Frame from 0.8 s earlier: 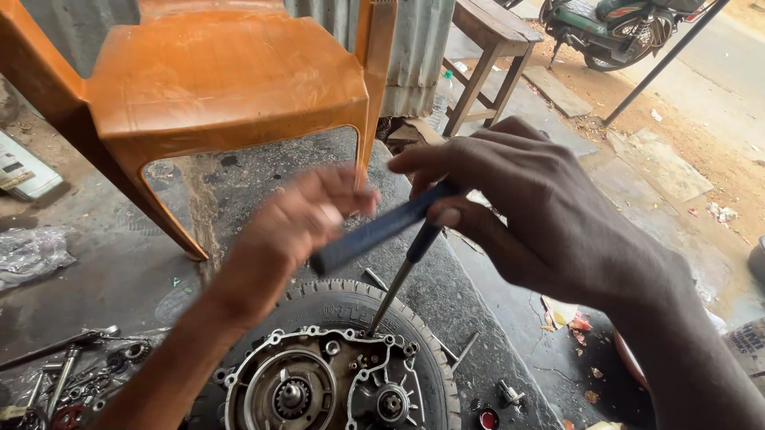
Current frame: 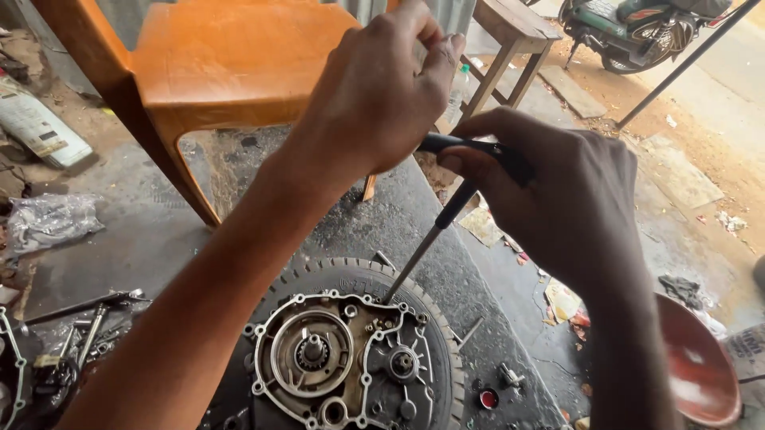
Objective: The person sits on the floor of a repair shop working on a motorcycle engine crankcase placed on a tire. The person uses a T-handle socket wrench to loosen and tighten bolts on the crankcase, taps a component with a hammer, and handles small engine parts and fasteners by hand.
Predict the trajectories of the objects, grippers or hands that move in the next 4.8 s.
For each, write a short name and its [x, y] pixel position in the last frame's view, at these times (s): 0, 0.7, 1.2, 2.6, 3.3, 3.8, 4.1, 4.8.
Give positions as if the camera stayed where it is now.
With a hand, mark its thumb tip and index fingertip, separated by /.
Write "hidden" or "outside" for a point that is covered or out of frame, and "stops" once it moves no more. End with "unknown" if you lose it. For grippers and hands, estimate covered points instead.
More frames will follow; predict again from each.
T-handle socket wrench: [446, 217] [443, 212] [427, 211] [360, 203] [365, 193] [363, 189] [369, 192] [369, 209]
left hand: [454, 40]/[437, 55] [446, 33]/[450, 51] [375, 164]/[399, 164] [355, 37]/[346, 39] [350, 262]/[342, 268] [351, 264]/[348, 266] [351, 269]/[345, 262] [390, 42]/[363, 63]
right hand: [449, 158]/[464, 138] [480, 154]/[481, 143] [441, 146]/[460, 157] [367, 144]/[383, 151] [358, 131]/[374, 126] [363, 132]/[341, 104] [374, 141]/[373, 116] [377, 149]/[393, 143]

